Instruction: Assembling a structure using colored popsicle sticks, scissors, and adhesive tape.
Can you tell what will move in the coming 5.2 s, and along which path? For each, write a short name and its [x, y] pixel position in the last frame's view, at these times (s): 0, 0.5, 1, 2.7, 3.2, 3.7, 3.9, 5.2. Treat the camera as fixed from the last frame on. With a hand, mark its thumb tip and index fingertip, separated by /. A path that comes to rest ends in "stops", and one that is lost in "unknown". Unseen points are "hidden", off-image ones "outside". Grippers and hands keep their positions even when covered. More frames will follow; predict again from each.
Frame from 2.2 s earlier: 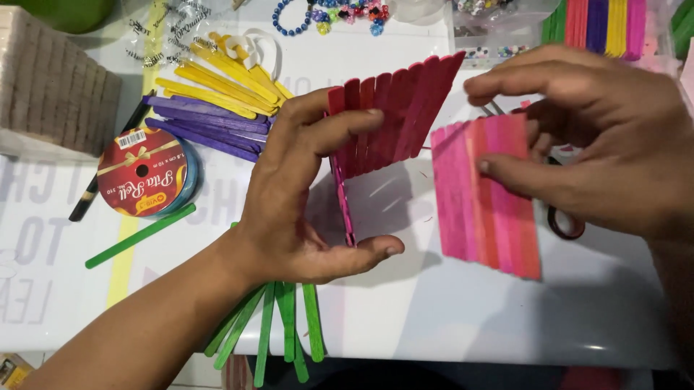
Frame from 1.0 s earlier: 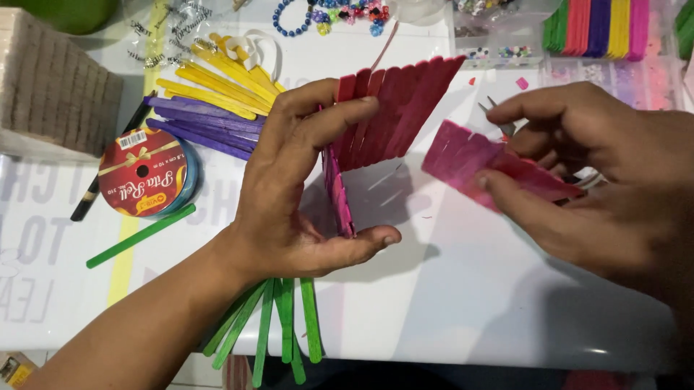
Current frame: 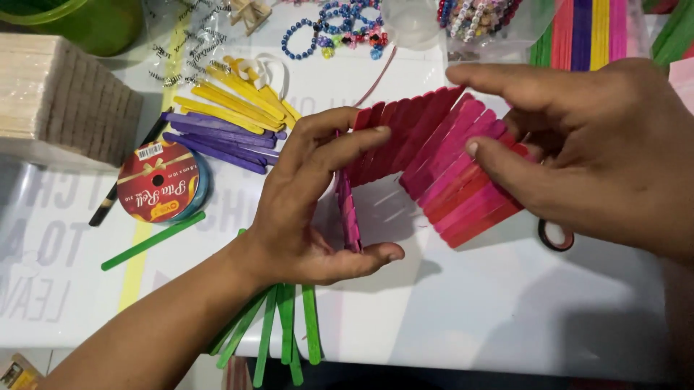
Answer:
magenta popsicle stick panel: [348, 209] [353, 210] [373, 204] [368, 186] [359, 191] [326, 170] [325, 172] [314, 176]
red popsicle stick panel: [399, 134] [402, 139] [425, 128] [436, 132] [436, 144] [465, 142] [462, 144] [437, 166]
pink and orange striped popsicle stick panel: [466, 173] [466, 174] [476, 166] hidden hidden [536, 228] [536, 227] [534, 244]
left hand: [401, 250]/[374, 136] [410, 253]/[389, 133] [431, 262]/[390, 114] [395, 266]/[385, 117] [362, 269]/[383, 128] [281, 145]/[353, 88] [287, 155]/[354, 93] [296, 210]/[343, 94]
right hand: [477, 140]/[450, 74] [456, 129]/[445, 91] [462, 100]/[455, 79] unknown

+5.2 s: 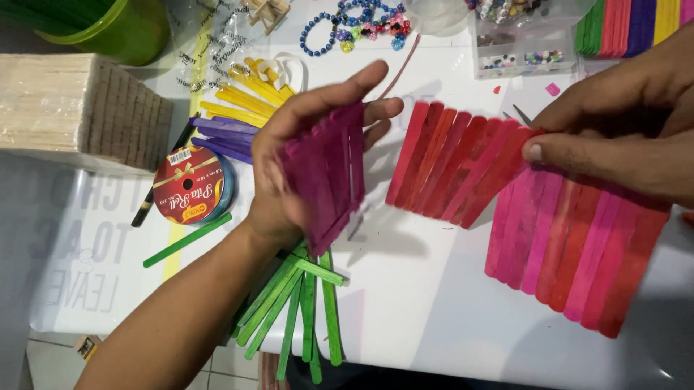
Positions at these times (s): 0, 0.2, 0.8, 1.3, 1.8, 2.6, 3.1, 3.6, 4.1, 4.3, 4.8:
magenta popsicle stick panel: [325, 177] [358, 179] [306, 157] [315, 158] [304, 163] [407, 180] [402, 190] [404, 200] [395, 199] [401, 195] [407, 205]
red popsicle stick panel: [455, 164] [453, 146] [471, 141] [467, 142] [415, 152] stops
pink and orange striped popsicle stick panel: [573, 244] [561, 230] [589, 223] [585, 224] [536, 215] [522, 217] stops
left hand: [306, 213]/[355, 90] [381, 258]/[373, 112] [232, 109]/[324, 50] [229, 101]/[335, 50] [204, 80]/[317, 75] [419, 210]/[415, 132] [425, 193]/[392, 208] [425, 201]/[395, 216] [422, 203]/[405, 212] [415, 193]/[410, 189] [414, 199]/[411, 201]
right hand: [522, 143]/[522, 145] [522, 134]/[523, 133] [549, 129]/[539, 126] [544, 136]/[538, 132] [505, 182]/[529, 124] [443, 186]/[444, 174] [432, 173]/[437, 174] [423, 190]/[431, 195] [430, 188]/[423, 167] [425, 169]/[435, 171] [422, 188]/[433, 188]

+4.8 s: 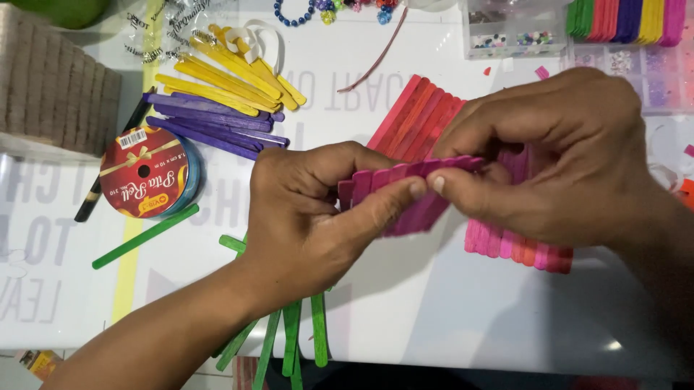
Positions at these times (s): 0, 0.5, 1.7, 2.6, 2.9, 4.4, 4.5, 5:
magenta popsicle stick panel: [407, 192] [409, 178] [313, 79] [332, 103] [338, 111] [364, 164] [358, 160] [349, 149]
red popsicle stick panel: [414, 132] [414, 132] [414, 132] [480, 55] [453, 118] [470, 127] [472, 125] [480, 92]
left hand: [417, 185]/[411, 188] [419, 175]/[402, 184] [299, 68]/[293, 63] [333, 113]/[313, 100] [352, 128]/[323, 105] [410, 186]/[367, 67] [409, 185]/[362, 65] [406, 179]/[356, 60]
right hand: [421, 173]/[434, 173] [422, 158]/[435, 159] [415, 187]/[418, 119] [489, 61]/[512, 30] [452, 122]/[468, 102] [453, 143]/[466, 118] [458, 134]/[468, 110] [486, 113]/[503, 85]

